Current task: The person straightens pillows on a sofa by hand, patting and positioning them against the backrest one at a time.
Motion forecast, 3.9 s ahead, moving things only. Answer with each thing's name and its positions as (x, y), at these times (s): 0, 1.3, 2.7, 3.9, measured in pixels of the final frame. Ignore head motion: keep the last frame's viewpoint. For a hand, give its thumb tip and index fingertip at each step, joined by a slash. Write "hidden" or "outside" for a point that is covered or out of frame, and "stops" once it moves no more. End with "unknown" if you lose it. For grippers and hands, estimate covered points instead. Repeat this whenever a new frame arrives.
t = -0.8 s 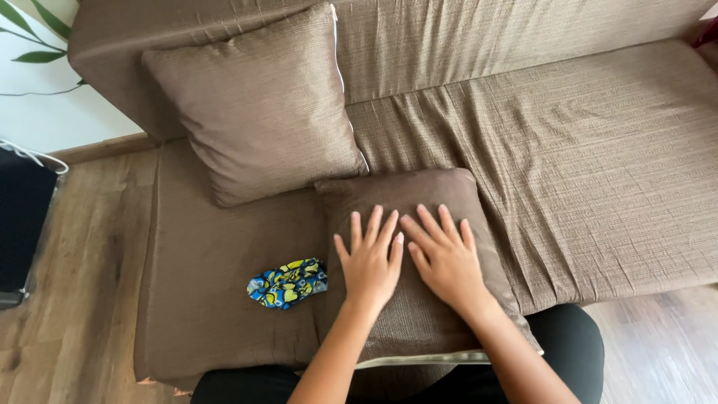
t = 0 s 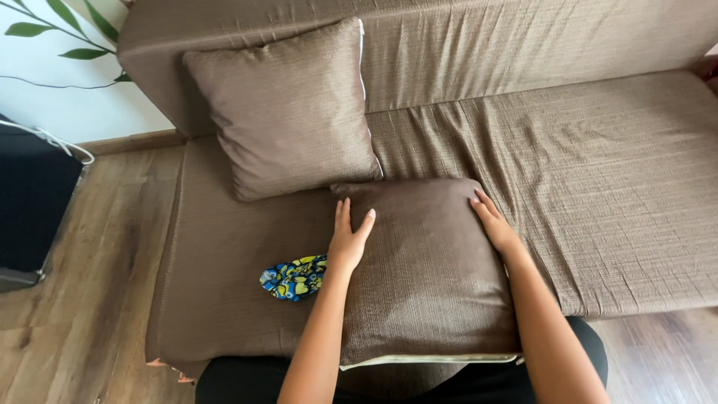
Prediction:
brown pillow with open cream zipper: (424, 269) (425, 272) (451, 252) (613, 113)
left hand: (374, 211)/(348, 200) (351, 235)/(339, 222) (376, 277)/(357, 235) (514, 202)/(494, 169)
right hand: (468, 197)/(474, 188) (490, 234)/(495, 214) (517, 258)/(517, 238) (589, 147)/(633, 127)

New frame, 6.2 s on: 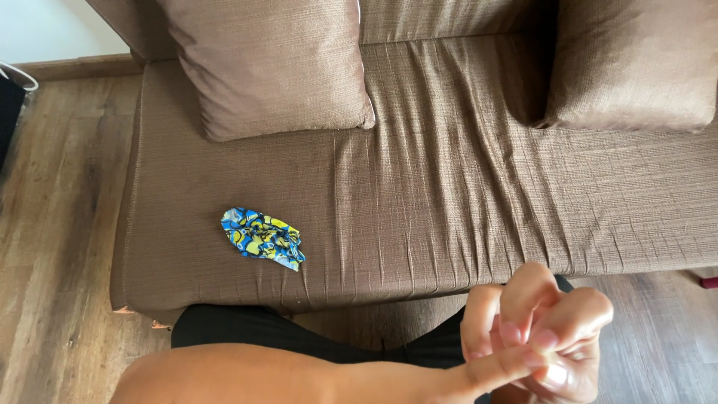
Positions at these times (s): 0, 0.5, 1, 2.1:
left hand: (503, 325)/(513, 348) (539, 378)/(489, 377) (453, 291)/(478, 275) (195, 264)/(192, 258)

